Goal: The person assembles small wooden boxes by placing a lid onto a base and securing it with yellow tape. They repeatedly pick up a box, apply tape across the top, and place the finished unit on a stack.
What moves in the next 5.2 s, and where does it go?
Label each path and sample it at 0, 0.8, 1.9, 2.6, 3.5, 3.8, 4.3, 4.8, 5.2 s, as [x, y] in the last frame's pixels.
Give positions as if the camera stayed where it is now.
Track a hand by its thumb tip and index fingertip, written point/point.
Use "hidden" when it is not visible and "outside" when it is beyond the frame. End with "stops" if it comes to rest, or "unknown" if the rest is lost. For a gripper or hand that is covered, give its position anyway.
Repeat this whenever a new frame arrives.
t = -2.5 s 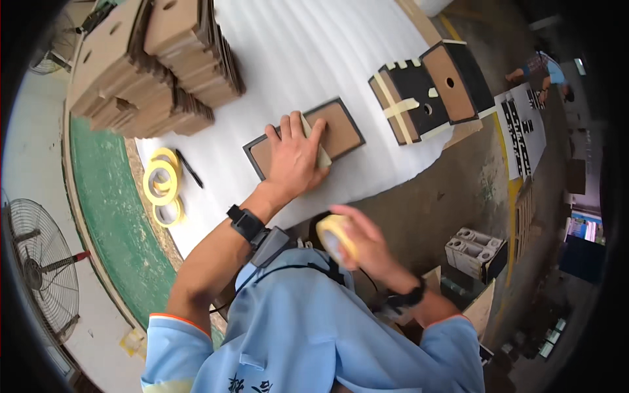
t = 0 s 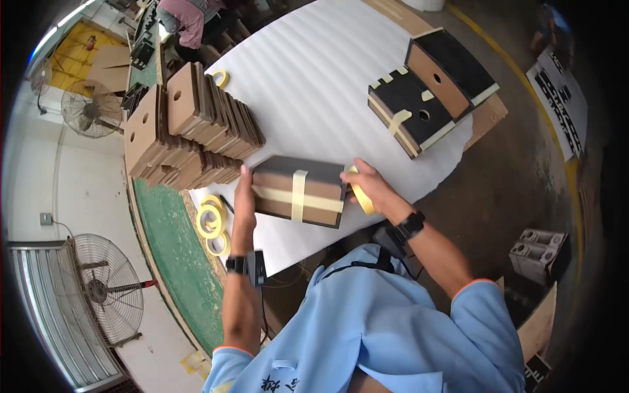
yellow masking tape roll: [361, 192] [383, 182] [368, 173] [343, 195] [339, 249] [336, 244] [344, 248] [361, 230] [383, 225]
black wooden box: [298, 192] [314, 184] [315, 184] [306, 181] [310, 199] [309, 186] [311, 183] [301, 194] [318, 189]
brown lid with round hole: [182, 97] [182, 92] [316, 182] [305, 181] [313, 196] [310, 185] [311, 182] [301, 194] [317, 188]
left hand: [243, 168]/[253, 167] [196, 94]/[186, 99] [305, 211]/[307, 190] [333, 161]/[328, 160] [329, 213]/[323, 162] [327, 214]/[324, 169] [320, 209]/[331, 167] [308, 187]/[302, 194] [277, 172]/[272, 177]
right hand: [342, 175]/[357, 160] [375, 191]/[382, 159] [350, 177]/[368, 158] [338, 206]/[358, 176] [338, 224]/[337, 233] [330, 218]/[329, 225] [339, 253]/[348, 224] [348, 229]/[360, 198] [356, 204]/[362, 212]

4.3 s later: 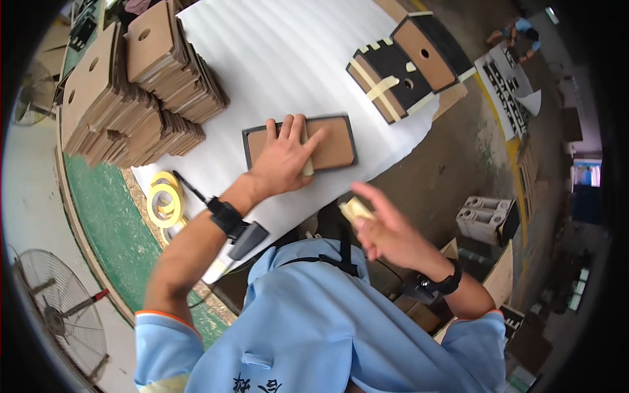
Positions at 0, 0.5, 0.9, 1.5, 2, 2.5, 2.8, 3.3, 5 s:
yellow masking tape roll: [358, 214] [364, 194] [366, 190] [364, 211] [346, 174] [373, 168] [424, 151] [447, 125] [335, 133]
black wooden box: [299, 146] [293, 158] [286, 157] [291, 157] [287, 158] [303, 146] [366, 128] [428, 67] [413, 67]
brown lid with round hole: [300, 145] [293, 158] [286, 156] [293, 157] [287, 155] [306, 144] [381, 95] [407, 80] [394, 75]
left hand: [307, 176]/[325, 127] [301, 149]/[293, 158] [241, 140]/[233, 146] [338, 167]/[339, 127] [256, 107]/[245, 126] [227, 168]/[240, 147] [304, 99]/[298, 82] [400, 13]/[393, 10] [95, 175]/[102, 168]
right hand: [358, 220]/[354, 188] [355, 193]/[355, 161] [339, 170]/[341, 179] [358, 201]/[347, 191] [336, 139]/[326, 148] [365, 180]/[371, 136] [419, 154]/[429, 117] [459, 106]/[453, 99] [311, 172]/[315, 120]

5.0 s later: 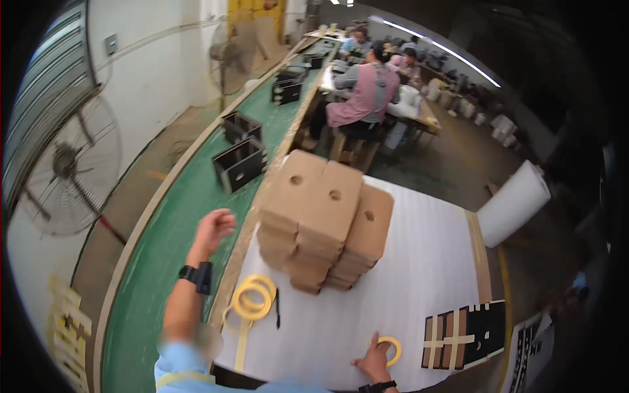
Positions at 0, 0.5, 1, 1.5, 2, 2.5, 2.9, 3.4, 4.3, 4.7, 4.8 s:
yellow masking tape roll: [387, 351] [383, 356] [382, 353] [390, 343] [394, 351] [396, 351] [398, 353] [394, 369] [396, 350] [415, 355] [415, 358]
black wooden box: [239, 165] [230, 172] [185, 225] [317, 340] [355, 348] [356, 348] [358, 350] [356, 358] [359, 348] [367, 355] [372, 357]
brown lid with round hole: [332, 201] [332, 201] [332, 201] [332, 201] [332, 201] [323, 188] [331, 187] [362, 301] [359, 346] [368, 352] [373, 355]
left hand: [223, 216]/[231, 218] [212, 177]/[214, 184] [178, 260]/[183, 255] [276, 354]/[278, 352] [318, 292]/[318, 283] [341, 206]/[322, 171] [346, 200]/[319, 165] [345, 332]/[350, 307] [352, 366]/[357, 349] [379, 353]/[378, 341] [393, 354]/[392, 342]
right hand: [351, 363]/[382, 334] [352, 368]/[375, 339] [346, 360]/[370, 335] [380, 341]/[387, 328] [382, 354]/[394, 339] [385, 354]/[396, 340] [386, 357]/[403, 338] [389, 368]/[404, 349] [384, 352]/[397, 337] [396, 359]/[428, 337] [400, 363]/[431, 340]

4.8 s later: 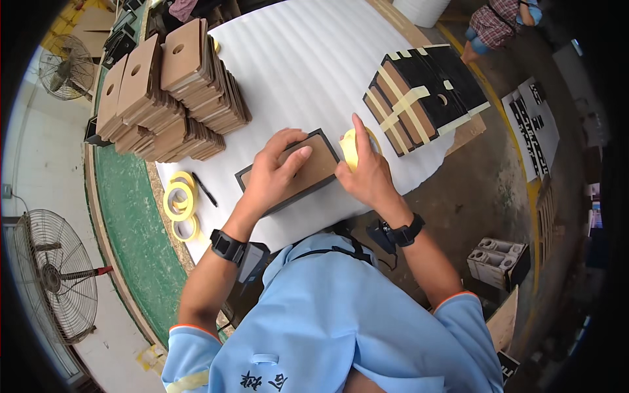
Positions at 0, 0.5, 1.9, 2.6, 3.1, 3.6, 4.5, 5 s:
yellow masking tape roll: [358, 149] [330, 208] [352, 185] [352, 204] [346, 218] [364, 193] [371, 180] [377, 183]
brown lid with round hole: [292, 170] [296, 173] [288, 174] [288, 178] [281, 174] [291, 174] [298, 184] [298, 184]
brown lid with round hole: [139, 76] [139, 76] [139, 76] [139, 76] [139, 76] [139, 76] [139, 76] [133, 57]
left hand: [310, 156]/[306, 142] [291, 136]/[284, 141] [316, 207]/[314, 158] [239, 164]/[238, 166] [337, 186]/[329, 146] [268, 150]/[239, 140] [181, 143]/[175, 133] [143, 58]/[132, 65]
right hand: [343, 164]/[361, 116] [322, 196]/[321, 185] [351, 202]/[347, 160] [335, 191]/[339, 196] [338, 195]/[330, 198] [352, 166]/[349, 169] [363, 181]/[369, 148] [367, 173]/[377, 153]

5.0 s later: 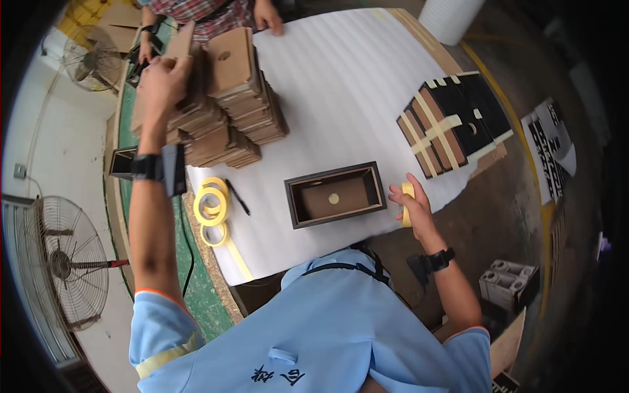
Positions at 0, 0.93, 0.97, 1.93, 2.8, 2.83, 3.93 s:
yellow masking tape roll: [407, 203] [387, 187] [387, 188] [385, 188] [347, 251] [348, 251] [389, 233]
black wooden box: [335, 196] [335, 194] [335, 195] [335, 191] [337, 194] [339, 194] [323, 206]
brown lid with round hole: [178, 57] [338, 194] [338, 195] [330, 191] [338, 194] [340, 193] [325, 207]
left hand: [189, 60]/[175, 65] [328, 224]/[333, 203] [327, 224]/[333, 203] [382, 195]/[381, 185] [336, 170]/[328, 150] [342, 176]/[333, 149] [335, 235]/[352, 194]
right hand: [400, 193]/[408, 174] [369, 193]/[387, 173] [368, 194]/[387, 175] [378, 205]/[404, 157] [339, 218]/[338, 229] [340, 219]/[338, 230] [379, 251]/[395, 206]

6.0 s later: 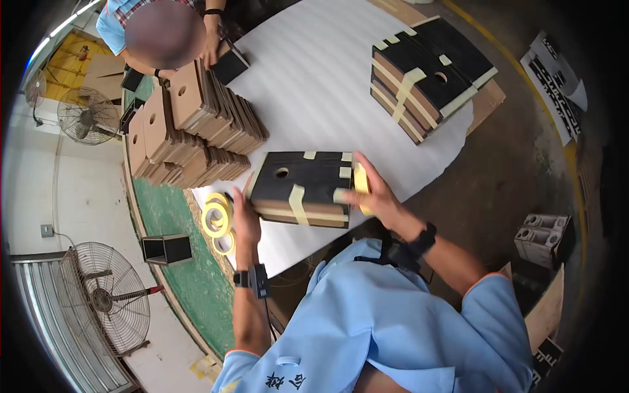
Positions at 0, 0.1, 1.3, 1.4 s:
yellow masking tape roll: [362, 189] [361, 183] [495, 137] [484, 144]
black wooden box: [300, 189] [300, 182] [463, 31] [463, 31]
left hand: [237, 186]/[256, 178] [225, 194]/[251, 176] [382, 48]/[381, 43] [366, 67]/[366, 63]
right hand: [345, 190]/[353, 163] [342, 207]/[354, 152] [478, 149]/[493, 123] [467, 161]/[478, 134]

